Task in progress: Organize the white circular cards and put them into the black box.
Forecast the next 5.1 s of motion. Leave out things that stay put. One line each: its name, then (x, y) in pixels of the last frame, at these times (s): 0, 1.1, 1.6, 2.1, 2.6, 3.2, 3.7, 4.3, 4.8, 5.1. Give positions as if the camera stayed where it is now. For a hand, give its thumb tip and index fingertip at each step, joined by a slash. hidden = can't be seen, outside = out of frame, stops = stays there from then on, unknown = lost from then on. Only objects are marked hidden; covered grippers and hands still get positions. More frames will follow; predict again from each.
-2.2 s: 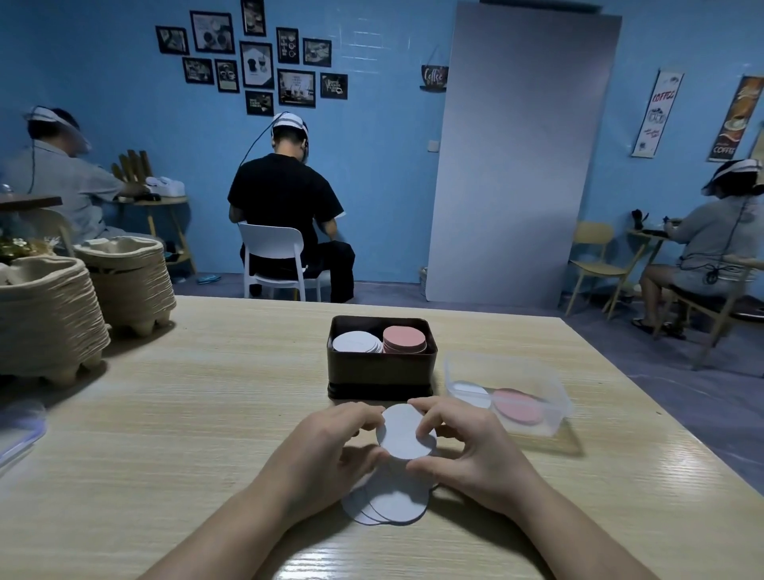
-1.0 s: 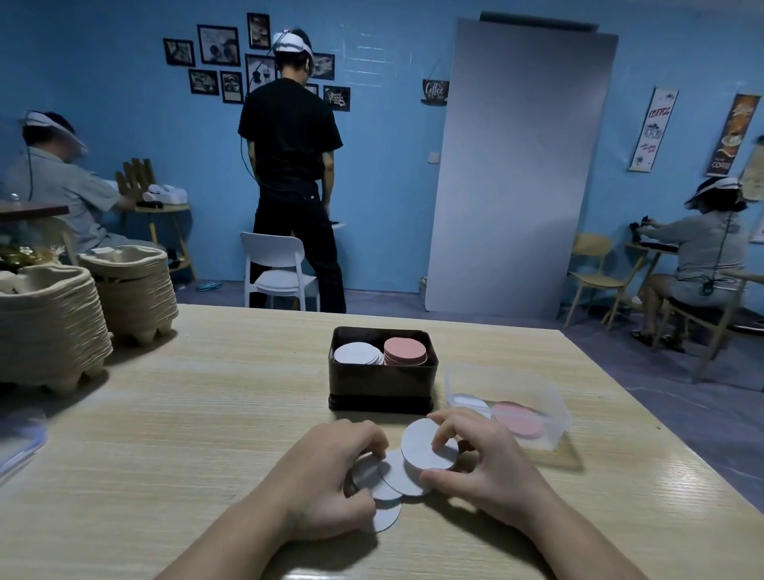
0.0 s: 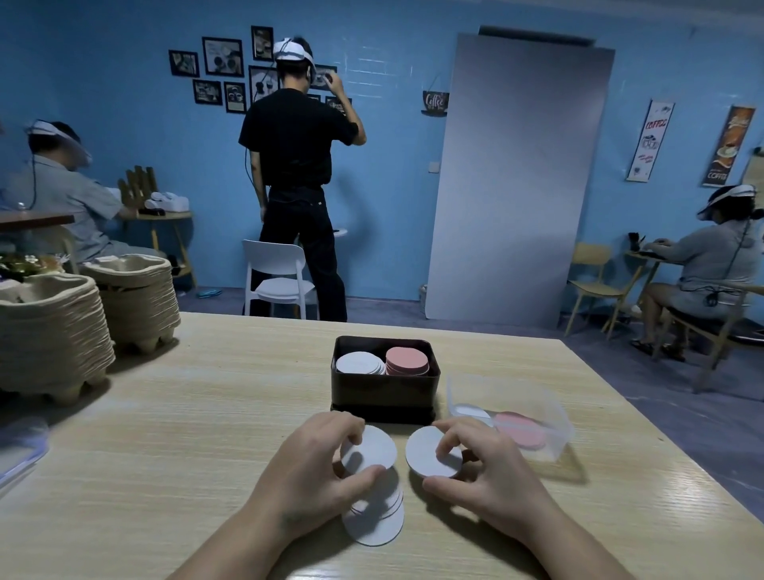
stack of white round cards: (433, 452) (411, 455) (410, 456) (422, 462) (426, 453) (421, 453) (424, 447) (409, 455) (406, 465) (407, 464)
white round card: (374, 486) hidden hidden (370, 485) (361, 461) (388, 455) (398, 446) hidden hidden hidden
left hand: (380, 474)/(357, 452) (396, 483)/(385, 460) (388, 480)/(385, 458) (378, 514)/(373, 459) (368, 478)/(354, 451) (395, 484)/(374, 465) (391, 476)/(384, 435) (395, 480)/(393, 442) (396, 486)/(391, 448) (397, 487)/(391, 448)
right hand: (427, 484)/(446, 465) (404, 491)/(423, 462) (405, 491)/(422, 462) (414, 496)/(431, 461) (419, 485)/(434, 458) (407, 487)/(422, 458) (414, 475)/(427, 454) (402, 489)/(416, 456) (403, 496)/(415, 465) (402, 498)/(414, 463)

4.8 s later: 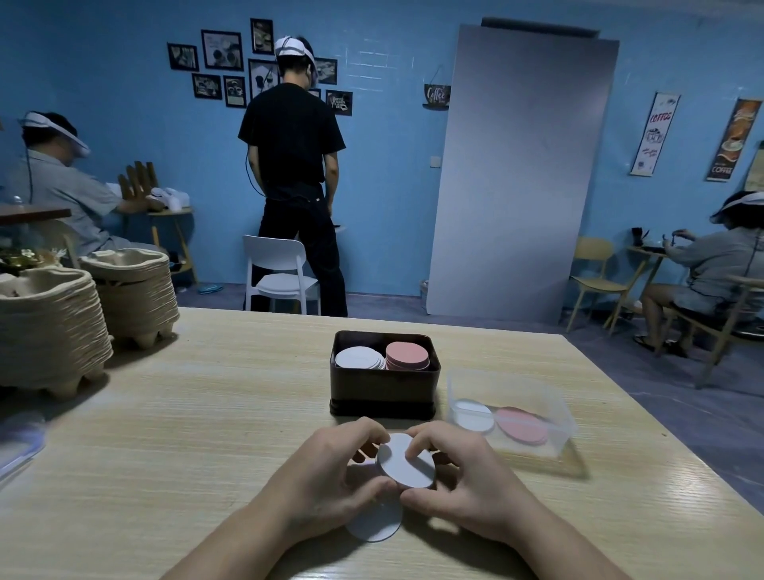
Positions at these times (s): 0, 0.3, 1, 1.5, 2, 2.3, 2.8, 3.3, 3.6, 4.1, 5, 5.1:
stack of white round cards: (406, 460) (406, 459) (387, 350) (355, 348) (354, 352) stops
white round card: (373, 487) (373, 487) (373, 487) (373, 487) (373, 487) (373, 487) (373, 487) (376, 468) (377, 447) (394, 441) (403, 441) (404, 441)
white round card: (374, 517) (374, 517) (374, 517) (374, 517) (374, 517) (374, 517) (374, 517) (374, 517) (374, 517) (374, 517) (350, 461) (345, 458)
left hand: (396, 482)/(390, 443) (396, 482)/(391, 443) (331, 406)/(336, 358) (331, 408)/(337, 361) (332, 408)/(340, 363) (329, 417)/(336, 387) (338, 451)/(334, 450) (342, 457)/(337, 445) (355, 470)/(346, 442) (369, 490)/(361, 451) (357, 482)/(332, 448) (354, 475)/(327, 445)
right hand: (403, 492)/(414, 461) (401, 493)/(414, 459) (380, 370)/(395, 357) (343, 359)/(362, 345) (356, 357)/(367, 358) (383, 363)/(388, 364) (387, 475)/(391, 461) (378, 488)/(384, 453) (378, 469)/(391, 440) (392, 471)/(403, 437) (400, 473)/(411, 438) (400, 472)/(412, 439)

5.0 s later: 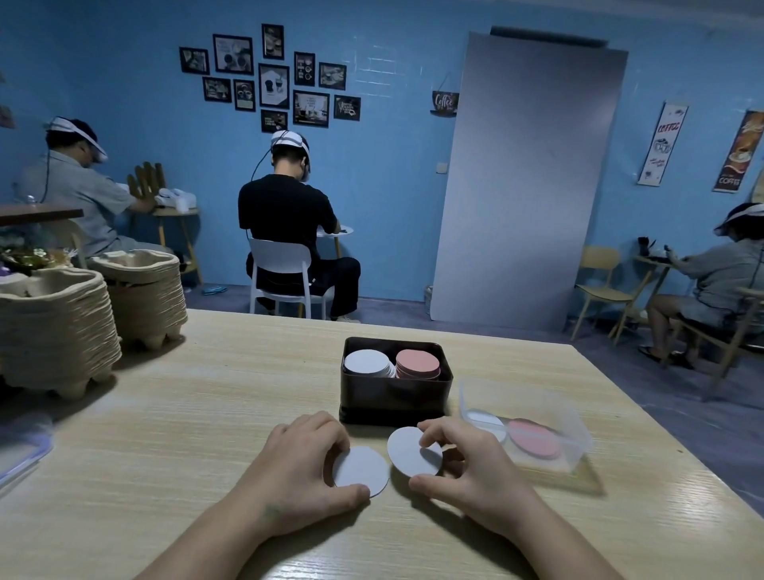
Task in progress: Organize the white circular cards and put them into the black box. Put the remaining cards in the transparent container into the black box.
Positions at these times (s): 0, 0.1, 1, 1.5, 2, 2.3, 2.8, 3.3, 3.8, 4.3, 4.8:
white round card: (414, 452) (416, 452) (386, 466) (393, 452) (398, 451) (397, 376) (366, 356) stops
white round card: (361, 471) (355, 468) (384, 470) (393, 455) (398, 453) (397, 379) (366, 358) hidden hidden hidden hidden
left hand: (368, 493)/(343, 457) (366, 487)/(338, 455) (390, 496)/(375, 447) (374, 472)/(371, 452) (368, 459)/(366, 442) (343, 432)/(336, 436) (341, 431)/(332, 437) (358, 439)/(350, 444) (466, 423)/(475, 402) (467, 428)/(471, 414) (471, 424)/(476, 412)
right hand: (412, 485)/(423, 449) (412, 485)/(425, 450) (387, 497)/(389, 459) (391, 483)/(403, 458) (395, 477)/(404, 443) (389, 395)/(404, 375) (354, 363)/(374, 357) (430, 351)/(442, 364) (514, 409)/(511, 400) (494, 443)/(476, 400) (503, 445)/(482, 412)

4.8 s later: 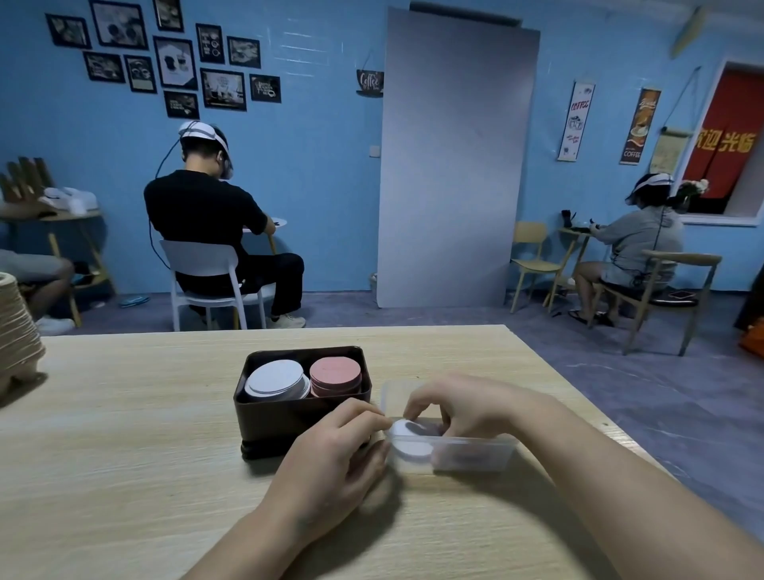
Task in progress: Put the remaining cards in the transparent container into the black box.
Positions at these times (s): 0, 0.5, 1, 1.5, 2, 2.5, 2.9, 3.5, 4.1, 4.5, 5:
white round card: (412, 438) (414, 441) (416, 432) (425, 393) (334, 346) (277, 373) stops
white round card: hidden hidden hidden (413, 445) (413, 445) (413, 445) (413, 445) (413, 445) (412, 427) (394, 373) (289, 366)
left hand: (388, 444)/(395, 428) (387, 443)/(394, 428) (388, 442)/(394, 428) (387, 446)/(395, 425) (276, 438)/(290, 412) (265, 455)/(277, 416) (269, 452)/(280, 422) (326, 440)/(332, 418) (320, 435)/(332, 418) (283, 429)/(298, 417) (247, 430)/(272, 415)
right hand: (432, 455)/(409, 419) (432, 464)/(406, 412) (434, 451)/(411, 411) (443, 411)/(427, 372) (336, 364)/(338, 333) (271, 388)/(280, 360) (318, 364)/(325, 354) (434, 451)/(410, 416) (431, 436)/(407, 410) (409, 388)/(397, 357) (285, 378)/(295, 343)

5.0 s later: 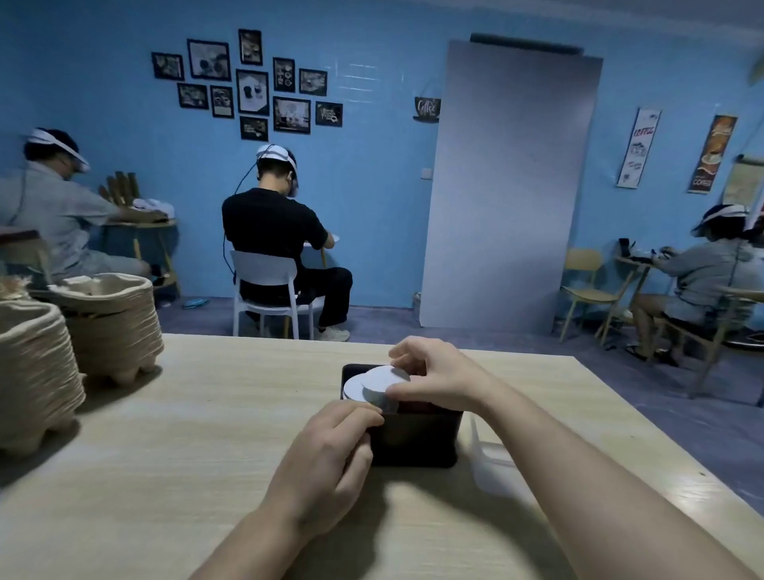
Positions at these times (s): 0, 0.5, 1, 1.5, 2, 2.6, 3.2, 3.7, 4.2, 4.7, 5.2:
pink round card: (552, 472) (552, 472) (552, 472) (552, 472) (552, 472) (549, 468) (551, 446) (519, 410) (424, 380) (424, 389) (418, 387)
left hand: (363, 438)/(381, 426) (369, 439)/(386, 428) (471, 469)/(487, 442) (519, 482)/(521, 474) (558, 468)/(558, 458) (552, 457)/(566, 456) (561, 460)/(562, 426) (532, 435)/(525, 390) (435, 395)/(426, 363) (435, 404)/(427, 393) (511, 405)/(520, 406)
right hand: (387, 392)/(391, 360) (396, 384)/(402, 370) (571, 460)/(558, 440) (620, 526)/(597, 459) (619, 524)/(593, 454) (619, 525)/(592, 456) (612, 520)/(584, 451) (577, 518)/(560, 463) (519, 510)/(511, 470) (528, 511)/(516, 462) (592, 517)/(576, 467)

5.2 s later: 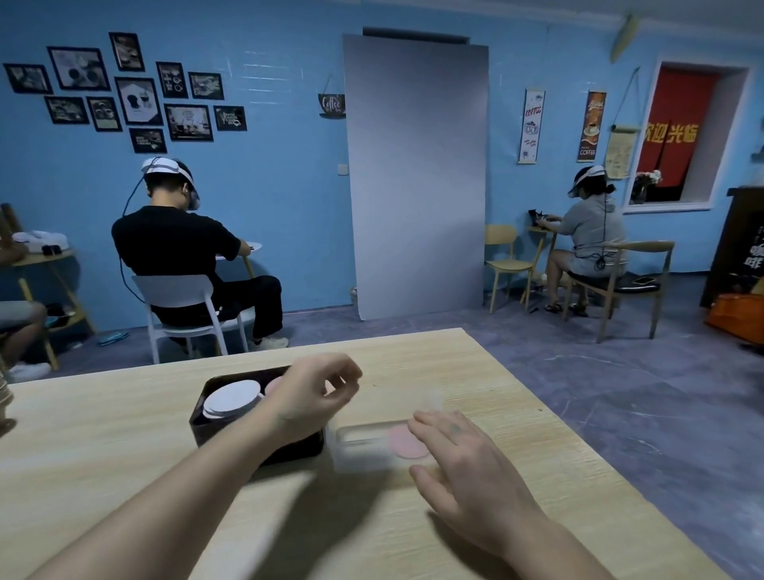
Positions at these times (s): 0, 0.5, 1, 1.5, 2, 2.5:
pink round card: (409, 441) (409, 441) (413, 440) (386, 398) (293, 389) (287, 386)
left hand: (352, 387)/(357, 387) (403, 430)/(413, 409) (403, 429)/(413, 423) (375, 417)/(384, 374) (291, 404)/(291, 371) (287, 399)/(283, 374)
right hand: (415, 471)/(410, 430) (444, 474)/(425, 427) (444, 473)/(423, 422) (431, 470)/(417, 429) (376, 478)/(372, 439) (378, 483)/(371, 436)

